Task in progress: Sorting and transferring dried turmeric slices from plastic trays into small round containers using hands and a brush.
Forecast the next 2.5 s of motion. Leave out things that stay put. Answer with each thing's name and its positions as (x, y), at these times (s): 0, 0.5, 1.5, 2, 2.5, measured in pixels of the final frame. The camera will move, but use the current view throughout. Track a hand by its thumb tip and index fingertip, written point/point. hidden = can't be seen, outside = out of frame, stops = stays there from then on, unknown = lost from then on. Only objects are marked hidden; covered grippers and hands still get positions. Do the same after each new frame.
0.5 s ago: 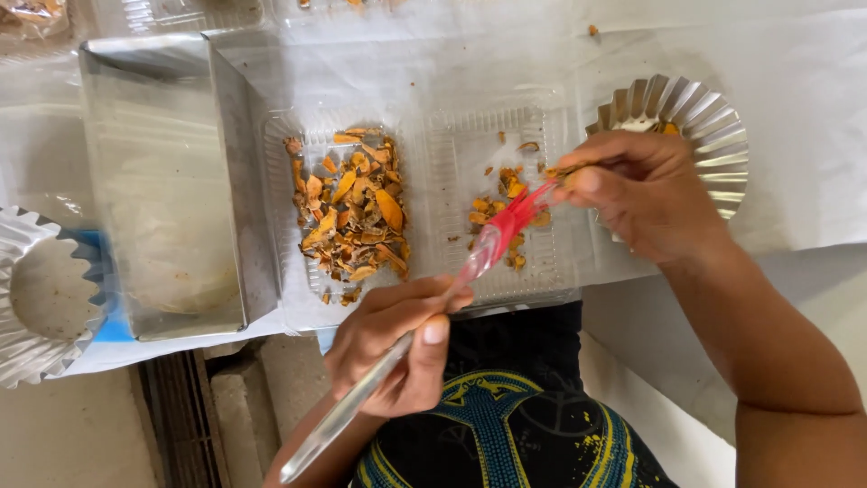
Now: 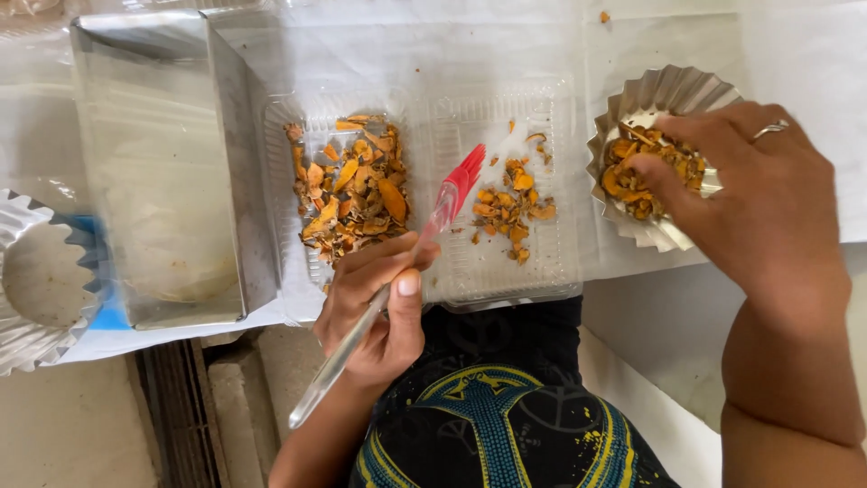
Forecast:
red silicone brush with clear handle: (390, 287) (385, 280) (437, 328) (397, 322) (410, 297)
dried turmeric slice: hidden hidden (559, 172) (660, 145) hidden
left hand: (409, 277)/(404, 262) (409, 267)/(403, 254) (455, 336)/(449, 316) (424, 311)/(415, 292) (432, 286)/(430, 268)
right hand: (630, 166)/(658, 128) (501, 239)/(480, 190) (565, 175)/(565, 150) (664, 161)/(675, 135) (485, 248)/(525, 135)

